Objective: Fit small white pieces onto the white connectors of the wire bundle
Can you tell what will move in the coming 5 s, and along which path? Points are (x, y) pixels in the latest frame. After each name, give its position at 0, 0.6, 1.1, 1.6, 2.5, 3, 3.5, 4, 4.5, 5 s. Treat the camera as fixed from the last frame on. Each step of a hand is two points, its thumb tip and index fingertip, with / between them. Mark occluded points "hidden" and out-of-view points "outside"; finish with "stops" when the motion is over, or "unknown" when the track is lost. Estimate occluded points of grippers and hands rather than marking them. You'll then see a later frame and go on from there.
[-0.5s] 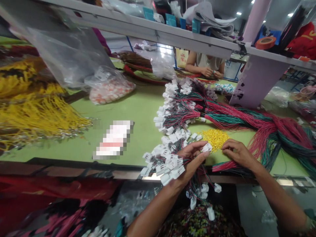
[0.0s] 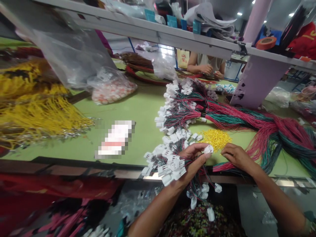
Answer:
left hand: (210, 153)/(209, 148) (209, 153)/(207, 147) (209, 158)/(209, 152) (209, 160)/(210, 154) (211, 158)/(212, 153) (200, 141)/(203, 147) (211, 156)/(209, 152) (206, 151)/(206, 142) (205, 149)/(203, 145) (206, 155)/(208, 145)
right hand: (222, 153)/(220, 156) (221, 156)/(221, 156) (219, 154)/(217, 156) (217, 159)/(210, 158) (211, 158)/(209, 151) (220, 215)/(220, 211) (205, 153)/(200, 147) (213, 148)/(207, 145) (217, 153)/(215, 156) (213, 153)/(212, 155)

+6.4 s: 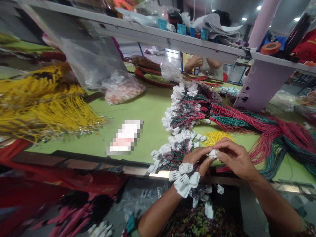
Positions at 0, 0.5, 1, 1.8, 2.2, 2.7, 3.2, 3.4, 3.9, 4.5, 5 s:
wire bundle with white connectors: (186, 167) (186, 160) (187, 164) (184, 161) (184, 161) (184, 162) (185, 165) stops
left hand: (212, 157)/(217, 150) (211, 146)/(216, 147) (216, 163)/(212, 167) (213, 153)/(212, 146) (213, 152)/(211, 147) (213, 153)/(212, 147) (213, 158)/(214, 150) (212, 159)/(214, 151) (212, 158)/(215, 152) (211, 158)/(216, 153) (213, 160)/(218, 155)
right hand: (215, 155)/(212, 150) (228, 205)/(225, 207) (211, 156)/(205, 153) (221, 156)/(219, 157) (221, 155)/(219, 157) (218, 159)/(216, 161) (221, 156)/(216, 156) (221, 157)/(214, 156) (220, 158)/(214, 157) (220, 157)/(214, 157) (215, 156)/(215, 152)

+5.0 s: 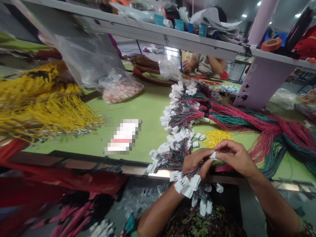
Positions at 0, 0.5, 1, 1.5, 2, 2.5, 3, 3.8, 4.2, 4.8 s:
wire bundle with white connectors: (185, 167) (183, 161) (189, 164) (184, 165) (182, 161) (181, 161) (182, 161) (183, 160) (183, 160) (182, 164)
left hand: (212, 159)/(217, 154) (207, 147)/(210, 143) (220, 157)/(222, 156) (213, 153)/(215, 149) (208, 148)/(205, 144) (209, 150)/(207, 146) (210, 150)/(207, 147) (212, 150)/(208, 147) (214, 153)/(211, 149) (211, 156)/(212, 151)
right hand: (214, 155)/(214, 151) (223, 176)/(220, 176) (210, 172)/(206, 160) (213, 149)/(215, 147) (216, 154)/(212, 156) (217, 156)/(213, 157) (215, 153)/(214, 154) (216, 151)/(211, 150) (218, 149)/(214, 148) (218, 154)/(213, 154)

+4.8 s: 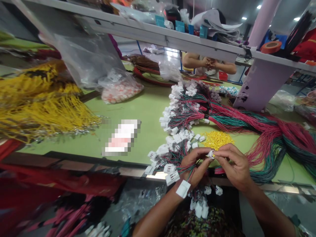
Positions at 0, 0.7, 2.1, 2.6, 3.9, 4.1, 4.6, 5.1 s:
left hand: (211, 158)/(212, 152) (211, 158)/(212, 153) (226, 176)/(223, 185) (219, 163)/(214, 156) (208, 151)/(207, 148) (208, 151)/(207, 148) (208, 159)/(208, 150) (208, 164)/(209, 156)
right hand: (218, 156)/(213, 155) (216, 155)/(214, 154) (216, 166)/(206, 156) (218, 165)/(212, 159) (218, 156)/(215, 156) (216, 155)/(214, 157) (218, 158)/(213, 157) (218, 163)/(207, 160)

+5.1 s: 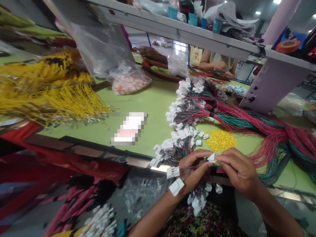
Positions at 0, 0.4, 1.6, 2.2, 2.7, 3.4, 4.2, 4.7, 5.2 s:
left hand: (211, 163)/(213, 156) (215, 165)/(217, 160) unknown
right hand: (221, 163)/(211, 160) (219, 160)/(219, 159) (216, 173)/(209, 166) (225, 168)/(221, 166) (216, 154)/(215, 156) (217, 158)/(215, 160) (218, 164)/(216, 165) (218, 164)/(215, 165) (217, 161)/(217, 159)

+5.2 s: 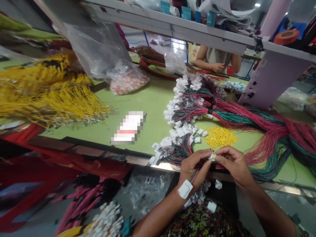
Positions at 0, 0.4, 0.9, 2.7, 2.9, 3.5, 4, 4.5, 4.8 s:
left hand: (210, 160)/(214, 155) (212, 161)/(216, 156) (211, 160)/(213, 154) (223, 163)/(222, 162) (221, 169)/(224, 162) (214, 168)/(215, 163) (206, 156)/(203, 155) (209, 162)/(210, 154) (209, 162)/(211, 155)
right hand: (215, 157)/(215, 155) (215, 157)/(215, 155) (217, 156)/(217, 157) (215, 178)/(209, 167) (219, 165)/(216, 161) (222, 156)/(219, 156) (214, 149)/(213, 151) (218, 158)/(211, 158) (218, 160)/(211, 159)

